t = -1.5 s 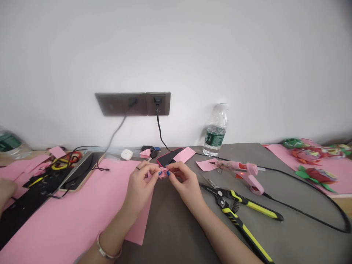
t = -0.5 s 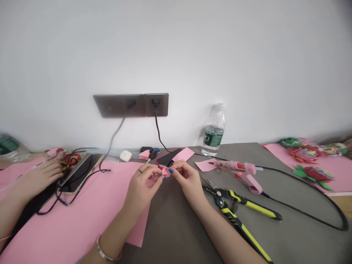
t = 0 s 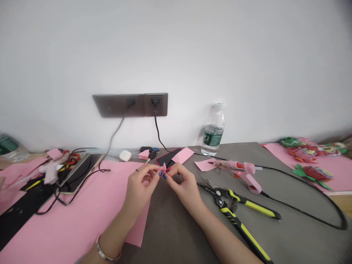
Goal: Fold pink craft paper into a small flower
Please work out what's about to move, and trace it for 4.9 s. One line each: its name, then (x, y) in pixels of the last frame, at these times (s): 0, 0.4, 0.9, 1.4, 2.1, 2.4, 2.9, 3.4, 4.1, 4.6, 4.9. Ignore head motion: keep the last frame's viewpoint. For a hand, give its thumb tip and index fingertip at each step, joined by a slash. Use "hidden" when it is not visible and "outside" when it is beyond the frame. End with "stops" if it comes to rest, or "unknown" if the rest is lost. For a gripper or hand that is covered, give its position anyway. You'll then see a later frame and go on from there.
left hand: (158, 172)/(162, 170) (158, 171)/(161, 170) (156, 172)/(161, 173) (158, 174)/(163, 178) (159, 175)/(160, 174) (157, 173)/(155, 170) (155, 173)/(159, 169) (159, 175)/(164, 177) (161, 176)/(162, 177) (158, 175)/(160, 171) (159, 173)/(161, 171)

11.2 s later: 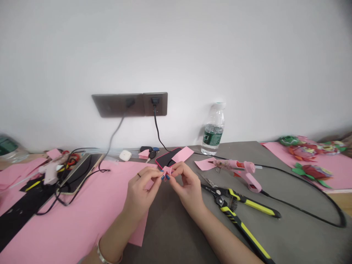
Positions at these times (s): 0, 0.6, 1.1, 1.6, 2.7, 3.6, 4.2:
small pink folded paper flower: (167, 172) (165, 170) (166, 170) (164, 163) (161, 169) (160, 171) (160, 182)
left hand: (159, 176)/(163, 178) (157, 174)/(162, 175) (158, 177)/(167, 175) (159, 172)/(155, 161) (156, 165)/(163, 164) (159, 167)/(162, 165) (162, 174)/(166, 182)
right hand: (169, 174)/(173, 179) (169, 173)/(169, 176) (171, 173)/(168, 177) (173, 171)/(166, 169) (171, 171)/(167, 176) (167, 175)/(160, 177) (163, 183)/(164, 189)

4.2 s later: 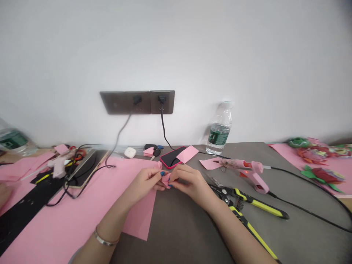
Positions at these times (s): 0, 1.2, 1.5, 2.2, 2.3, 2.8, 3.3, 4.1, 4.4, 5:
small pink folded paper flower: (166, 179) (172, 170) (169, 170) (167, 172) (167, 170) (165, 165) (167, 168) (167, 169) (165, 167) (85, 146)
left hand: (168, 171)/(171, 179) (167, 174)/(175, 166) (169, 171)/(171, 165) (168, 172)/(170, 167) (167, 170)/(170, 165) (161, 165)/(164, 162) (162, 170)/(166, 167) (164, 174)/(166, 170) (164, 168)/(164, 160) (87, 146)/(87, 138)
right hand: (169, 180)/(170, 186) (173, 170)/(182, 170) (170, 171)/(172, 173) (171, 170)/(170, 175) (172, 168)/(170, 173) (171, 166)/(168, 169) (168, 167)/(169, 174) (166, 170)/(172, 176) (176, 159)/(174, 170) (182, 159)/(177, 166)

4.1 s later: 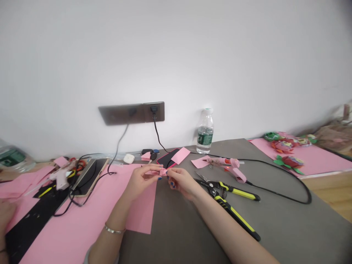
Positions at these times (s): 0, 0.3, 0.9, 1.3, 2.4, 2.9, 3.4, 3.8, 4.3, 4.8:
small pink folded paper flower: (163, 172) (161, 169) (89, 158) (92, 161) (101, 162) (86, 163) (148, 168) (148, 166) (162, 169) (163, 171)
left hand: (161, 176)/(163, 172) (160, 171)/(160, 164) (90, 158)/(90, 151) (92, 163)/(93, 154) (100, 163)/(103, 155) (80, 155)/(85, 164) (148, 162)/(153, 164) (149, 162)/(153, 161) (163, 169)/(165, 168) (163, 171)/(166, 171)
right hand: (162, 172)/(168, 177) (169, 162)/(169, 172) (175, 161)/(172, 168) (175, 162)/(172, 167) (176, 161)/(173, 166) (176, 161)/(172, 165) (168, 169)/(166, 167) stops

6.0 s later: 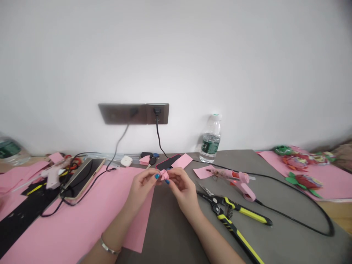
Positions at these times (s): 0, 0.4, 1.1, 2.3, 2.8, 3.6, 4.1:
left hand: (160, 174)/(162, 176) (162, 178)/(161, 174) (161, 181)/(164, 175) (159, 182)/(165, 181) (161, 179)/(161, 174) stops
right hand: (168, 179)/(167, 173) (165, 180)/(164, 174) (167, 179)/(166, 181) (169, 180)/(166, 184) (171, 181)/(168, 186) (170, 180)/(168, 183) (169, 178)/(170, 177)

